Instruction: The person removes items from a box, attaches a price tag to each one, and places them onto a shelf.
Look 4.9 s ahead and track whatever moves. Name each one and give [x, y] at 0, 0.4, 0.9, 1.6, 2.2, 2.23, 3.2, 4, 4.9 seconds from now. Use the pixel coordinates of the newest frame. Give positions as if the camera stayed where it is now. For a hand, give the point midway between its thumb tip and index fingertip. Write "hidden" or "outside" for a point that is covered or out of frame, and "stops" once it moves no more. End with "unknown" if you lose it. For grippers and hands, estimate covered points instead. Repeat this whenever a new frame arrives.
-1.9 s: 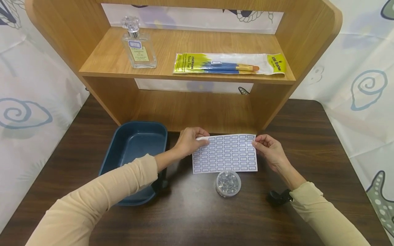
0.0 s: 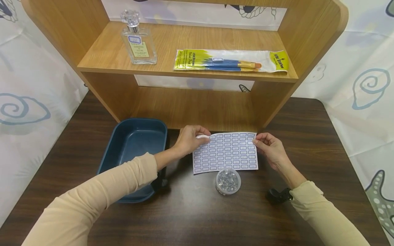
small price tag sticker: hidden hidden hidden hidden [213, 138] [213, 138] [213, 137] [208, 132] [221, 144]
left hand: [205, 138] [205, 138] [204, 137] [204, 138] [204, 138] [204, 138] [205, 137] [200, 132] [212, 145]
right hand: [249, 140] [249, 140] [248, 140] [248, 140] [247, 141] [247, 141] [244, 140] [247, 141] [236, 142]

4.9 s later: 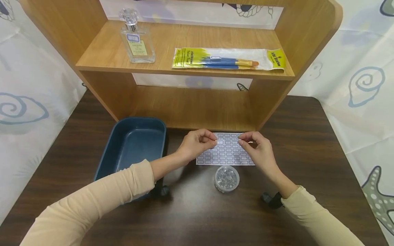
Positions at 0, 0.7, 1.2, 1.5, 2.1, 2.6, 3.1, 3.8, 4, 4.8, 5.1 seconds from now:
small price tag sticker: [220, 142] [228, 171] [225, 190] [225, 193] [225, 193] hidden hidden hidden hidden hidden hidden
left hand: [211, 143] [219, 171] [217, 189] [217, 193] [217, 193] [217, 193] [217, 192] [215, 191] [214, 190] [217, 178] [218, 178]
right hand: [235, 140] [227, 172] [225, 190] [224, 194] [225, 194] [225, 194] [226, 192] [226, 191] [226, 191] [228, 187] [246, 156]

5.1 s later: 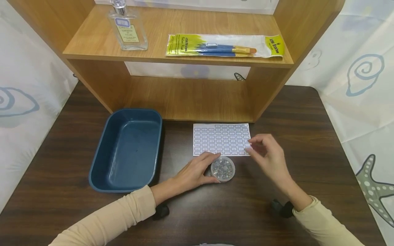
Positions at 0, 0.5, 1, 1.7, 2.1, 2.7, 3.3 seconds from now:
small round clear container of metal pins: [222, 169] [223, 169] [222, 172] [220, 165] [209, 140] [201, 112] [198, 107]
left hand: [215, 168] [215, 169] [215, 172] [214, 163] [202, 138] [194, 111] [193, 105]
right hand: [243, 146] [275, 94] [270, 90] stops

